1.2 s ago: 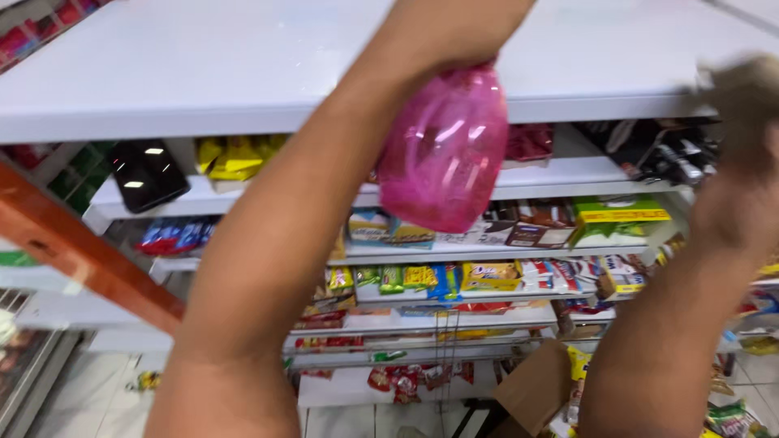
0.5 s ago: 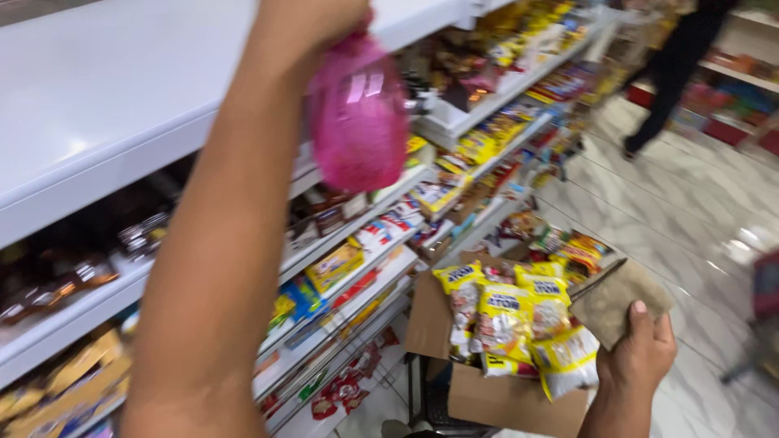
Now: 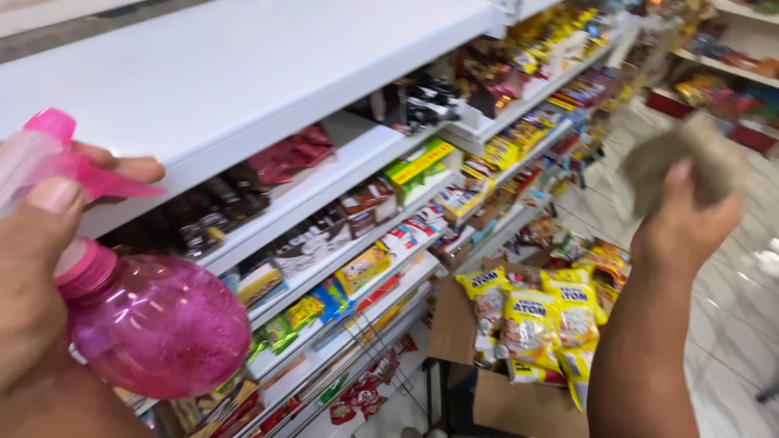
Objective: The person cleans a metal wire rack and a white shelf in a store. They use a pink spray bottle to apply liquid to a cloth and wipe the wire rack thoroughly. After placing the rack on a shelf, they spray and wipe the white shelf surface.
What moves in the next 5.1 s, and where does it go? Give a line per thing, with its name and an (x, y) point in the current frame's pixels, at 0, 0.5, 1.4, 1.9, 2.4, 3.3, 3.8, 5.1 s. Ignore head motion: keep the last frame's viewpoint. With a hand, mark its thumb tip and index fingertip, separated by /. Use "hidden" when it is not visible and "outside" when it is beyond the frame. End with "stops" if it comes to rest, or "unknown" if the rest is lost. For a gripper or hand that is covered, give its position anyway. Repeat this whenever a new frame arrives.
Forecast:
pink spray bottle: (140, 310) outside outside (71, 416) outside outside outside outside
beige cleaning cloth: (682, 164) (378, 44) (283, 82) (18, 240) (78, 209) (91, 96) (20, 234) outside
left hand: (65, 190)/(94, 170) outside outside outside/(42, 286) outside outside outside outside
right hand: (666, 159)/(689, 140) (379, 50)/(367, 48) (303, 85)/(301, 66) (72, 257)/(52, 223) (122, 194)/(59, 158) (101, 137)/(34, 116) (60, 225)/outside outside

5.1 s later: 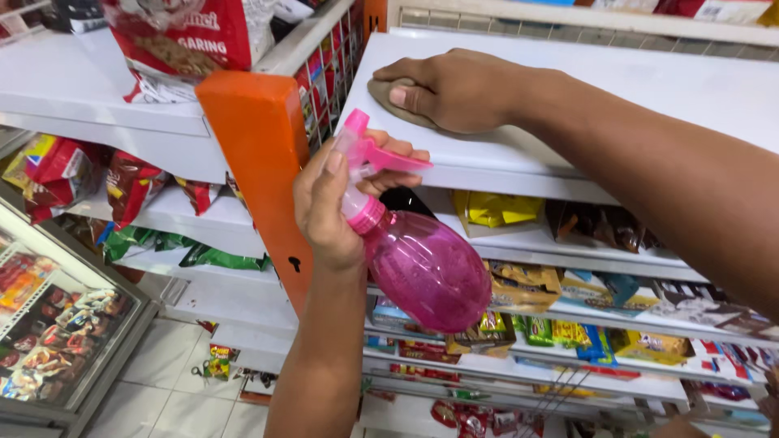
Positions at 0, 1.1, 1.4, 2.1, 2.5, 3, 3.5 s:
pink spray bottle: (414, 255) (410, 239) (415, 248) (431, 248) (417, 233) (429, 237) (534, 283)
beige cleaning cloth: (399, 100) (421, 17) (469, 95) (423, 105) (401, 21) (547, 110) (607, 172)
left hand: (332, 157)/(382, 140) (356, 158)/(385, 142) (356, 158)/(391, 143) (349, 157)/(393, 139) (343, 151)/(381, 134) (346, 142)/(381, 126) (487, 154)/(504, 135)
right hand: (393, 101)/(378, 77) (421, 32)/(406, 15) (481, 115)/(456, 92) (431, 124)/(398, 102) (409, 27)/(400, 15) (570, 134)/(543, 102) (658, 200)/(600, 164)

